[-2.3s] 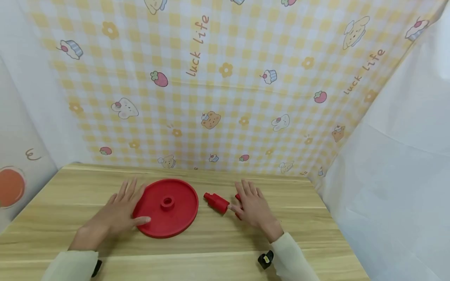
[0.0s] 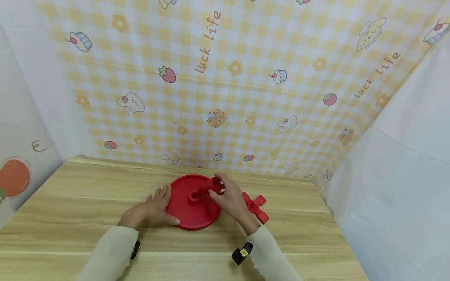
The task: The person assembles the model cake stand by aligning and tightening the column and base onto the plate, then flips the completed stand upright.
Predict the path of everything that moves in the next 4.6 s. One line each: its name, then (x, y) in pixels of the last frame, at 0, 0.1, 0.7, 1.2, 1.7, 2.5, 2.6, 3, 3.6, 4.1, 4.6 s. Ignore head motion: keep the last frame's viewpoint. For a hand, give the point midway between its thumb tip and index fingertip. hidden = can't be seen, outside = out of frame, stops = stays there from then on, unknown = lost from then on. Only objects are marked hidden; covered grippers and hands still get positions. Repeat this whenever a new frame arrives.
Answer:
red cylindrical column: (211, 187) (209, 187) (200, 189) (197, 188) stops
right hand: (208, 183) (207, 183) (196, 185) (193, 188) (195, 182) (193, 184) stops

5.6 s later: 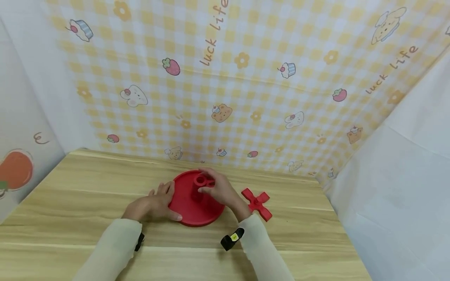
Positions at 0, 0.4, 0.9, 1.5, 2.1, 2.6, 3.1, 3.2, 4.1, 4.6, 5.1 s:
right hand: (195, 180) (194, 180) (193, 184) (196, 182) (192, 181) (191, 184) (191, 183) (192, 183) (251, 191) (257, 197) (260, 201)

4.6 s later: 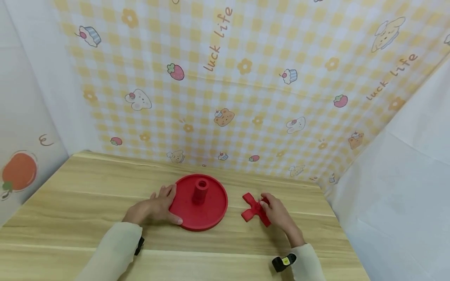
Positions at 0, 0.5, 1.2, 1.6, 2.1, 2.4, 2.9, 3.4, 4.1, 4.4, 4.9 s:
red cross-shaped base: (257, 208) (256, 209) (256, 211) (255, 207) (247, 197) (236, 192) (225, 186) (218, 182) (211, 179) (207, 178) (202, 177)
right hand: (259, 201) (262, 205) (264, 214) (265, 211) (255, 200) (244, 194) (229, 186) (221, 177) (208, 174) (205, 175) (195, 179)

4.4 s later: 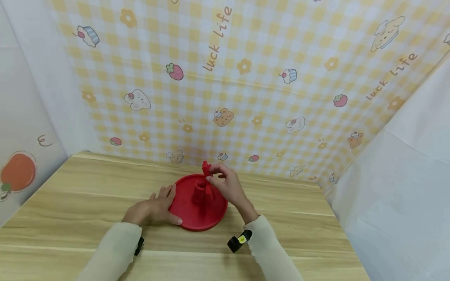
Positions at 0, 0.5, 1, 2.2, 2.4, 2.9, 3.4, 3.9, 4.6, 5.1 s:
right hand: (204, 176) (195, 180) (188, 185) (212, 184) (211, 185) (211, 189) (207, 193) (204, 195) (213, 178) (212, 183)

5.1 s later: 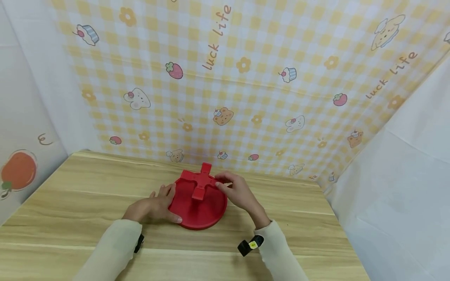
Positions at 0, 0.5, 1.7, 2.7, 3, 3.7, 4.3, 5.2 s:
right hand: (211, 182) (210, 186) (216, 177) (207, 183) (207, 185) (207, 191) (212, 176) (205, 187)

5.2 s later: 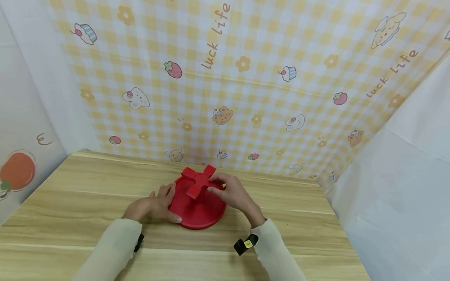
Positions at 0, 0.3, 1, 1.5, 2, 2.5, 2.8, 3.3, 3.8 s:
right hand: (205, 187) (203, 189) (210, 178) (205, 181) (203, 184) (203, 187) (202, 189) (208, 178) (204, 180)

